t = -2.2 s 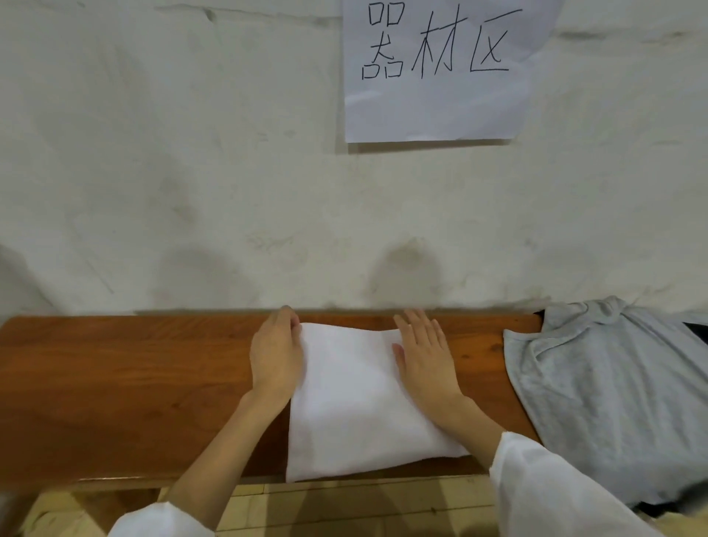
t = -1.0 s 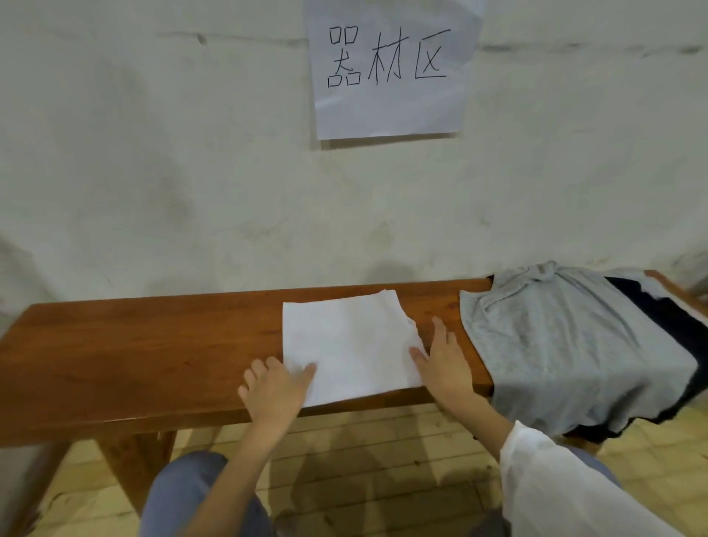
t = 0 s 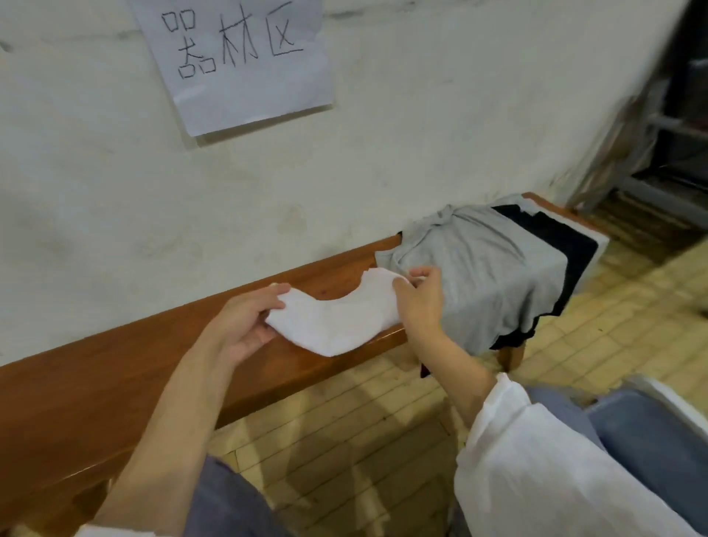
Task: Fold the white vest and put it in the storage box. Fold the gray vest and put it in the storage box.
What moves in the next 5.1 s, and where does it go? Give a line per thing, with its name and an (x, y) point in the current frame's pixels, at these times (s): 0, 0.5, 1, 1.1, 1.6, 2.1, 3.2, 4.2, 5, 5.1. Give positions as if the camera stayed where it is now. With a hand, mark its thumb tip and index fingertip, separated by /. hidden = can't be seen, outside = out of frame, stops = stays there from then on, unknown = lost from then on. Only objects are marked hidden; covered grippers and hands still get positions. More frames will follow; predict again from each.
white vest: (337, 321) (650, 396) (695, 517) (695, 516) (635, 497) (621, 471) (621, 471) hidden hidden hidden
left hand: (289, 305)/(296, 289) (610, 354)/(623, 340) (630, 448)/(643, 454) (634, 449)/(648, 457) (573, 454)/(570, 443) (574, 491)/(581, 459) (535, 326)/(542, 316) (399, 286)/(383, 258) (387, 275)/(386, 286) (391, 260)/(393, 268)
right hand: (402, 279)/(410, 271) outside outside outside outside (617, 511)/(630, 509) (555, 329)/(550, 312) (407, 295)/(399, 271) (397, 288)/(395, 294) (394, 283)/(400, 287)

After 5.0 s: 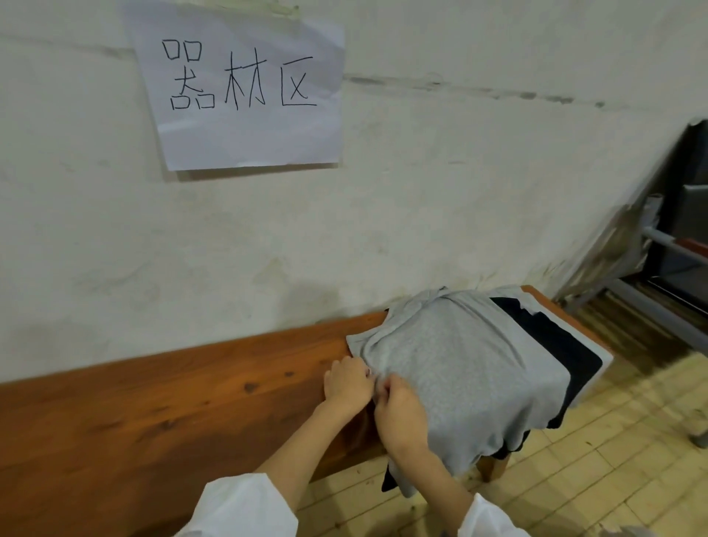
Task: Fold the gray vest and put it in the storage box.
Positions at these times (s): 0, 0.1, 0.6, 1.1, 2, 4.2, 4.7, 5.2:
gray vest: (459, 371) (463, 372) (471, 377) (427, 394) (287, 416) hidden (249, 445) (255, 444)
left hand: (371, 365)/(368, 380) (378, 350)/(380, 361) (388, 308)/(392, 318) (352, 332)/(357, 339) (197, 419)/(193, 415) unknown
right hand: (381, 386)/(377, 397) (378, 381)/(384, 388) (428, 358)/(420, 375) (337, 355)/(338, 386) (286, 412)/(299, 378) unknown

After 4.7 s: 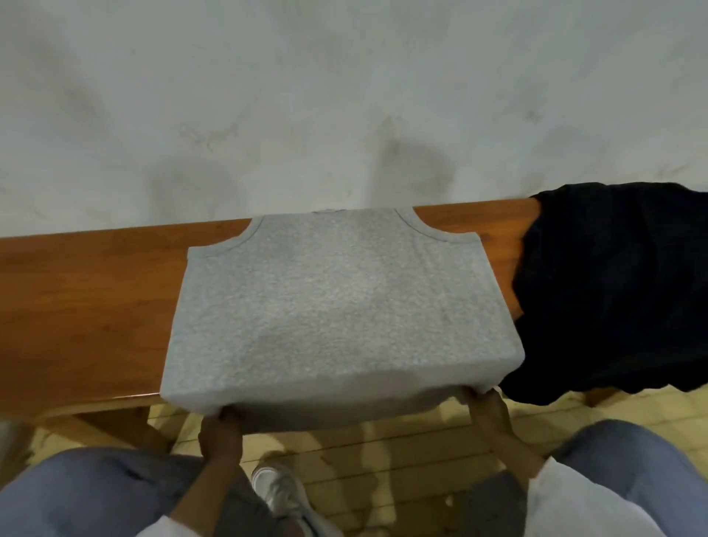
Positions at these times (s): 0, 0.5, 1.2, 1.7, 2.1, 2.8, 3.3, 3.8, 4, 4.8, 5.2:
gray vest: (341, 321) (345, 331) (351, 367) (339, 322) (333, 311) (338, 309) (337, 320) (343, 322) (339, 317) (340, 326) (341, 380)
left hand: (231, 413)/(238, 420) (221, 422)/(225, 426) (192, 367)/(205, 340) (152, 288)/(165, 314) (106, 215)/(129, 242) (225, 303)/(202, 282) (168, 365)/(164, 378) (191, 397)/(182, 410) (159, 388)/(171, 377) (181, 393)/(197, 394) outside
right hand: (459, 391)/(462, 402) (488, 411)/(484, 413) (521, 349)/(509, 345) (512, 280)/(510, 296) (535, 204)/(530, 214) (411, 293)/(426, 252) (464, 365)/(432, 407) (469, 362)/(467, 364) (476, 360)/(479, 352) (530, 344)/(501, 336) (685, 301)/(618, 292)

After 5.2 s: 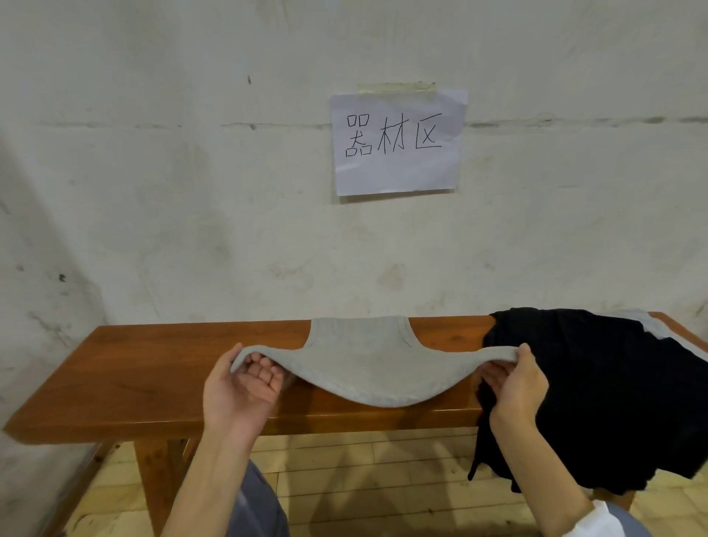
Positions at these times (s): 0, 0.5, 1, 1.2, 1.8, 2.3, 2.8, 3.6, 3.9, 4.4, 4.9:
gray vest: (371, 365) (371, 393) (375, 364) (370, 377) (382, 384) (385, 386) (383, 382) (375, 399) (381, 398) (393, 377) (379, 310)
left hand: (250, 342)/(252, 348) (227, 365)/(226, 360) (278, 304)/(281, 304) (328, 338)/(333, 334) (366, 352)/(360, 347) (372, 376)/(361, 378) (379, 384)/(368, 351) (364, 406)/(360, 374) (361, 408)/(360, 388) (360, 326)/(341, 342) (327, 332)/(345, 324)
right hand: (520, 346)/(498, 346) (536, 346)/(513, 354) (471, 308)/(454, 315) (412, 343)/(422, 337) (399, 353)/(405, 327) (378, 376)/(387, 358) (396, 385)/(406, 348) (405, 402)/(401, 369) (410, 390)/(410, 379) (428, 313)/(422, 311) (433, 322)/(421, 314)

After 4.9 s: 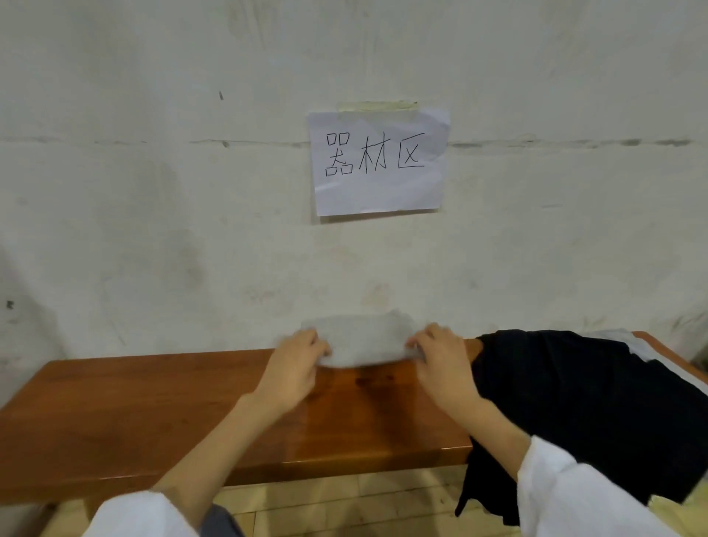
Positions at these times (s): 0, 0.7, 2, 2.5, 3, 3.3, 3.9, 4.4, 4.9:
gray vest: (363, 341) (363, 412) (369, 403) (367, 401) (375, 403) (468, 433) outside outside outside
left hand: (306, 367)/(325, 358) (302, 375)/(296, 378) (357, 396)/(347, 396) (325, 400)/(306, 392) (349, 392)/(339, 359) (430, 398)/(438, 382) outside outside outside
right hand: (420, 354)/(408, 345) (404, 383)/(406, 374) (381, 394)/(395, 386) (412, 405)/(420, 378) (414, 399)/(429, 380) (517, 439)/(502, 415) outside outside outside

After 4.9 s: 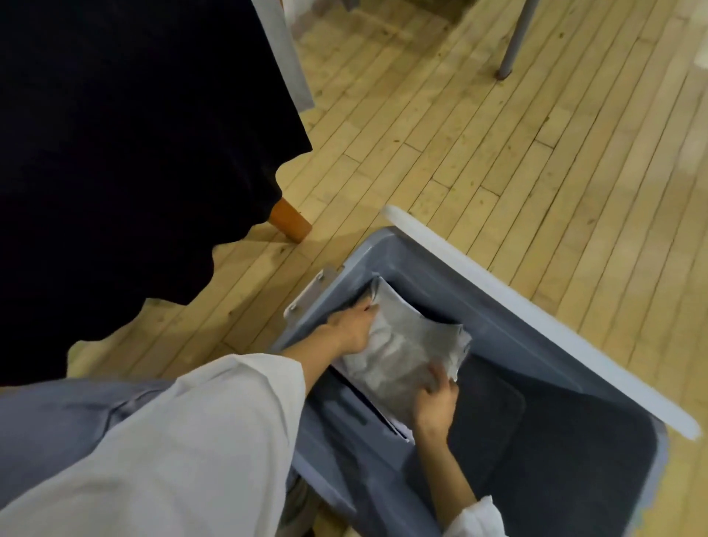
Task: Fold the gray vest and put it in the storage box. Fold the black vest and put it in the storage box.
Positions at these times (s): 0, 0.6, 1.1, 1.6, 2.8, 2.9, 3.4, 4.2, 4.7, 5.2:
black vest: (127, 166) (127, 166) (127, 166) (127, 166) (108, 143) (87, 149) outside outside outside outside
left hand: (362, 327)/(378, 301) (385, 370)/(370, 317) (379, 354)/(363, 299) (240, 222)/(237, 186) outside outside outside outside outside outside
right hand: (430, 392)/(432, 361) (415, 347)/(444, 331) (406, 336)/(432, 322) (206, 255)/(212, 239) outside outside outside outside outside outside

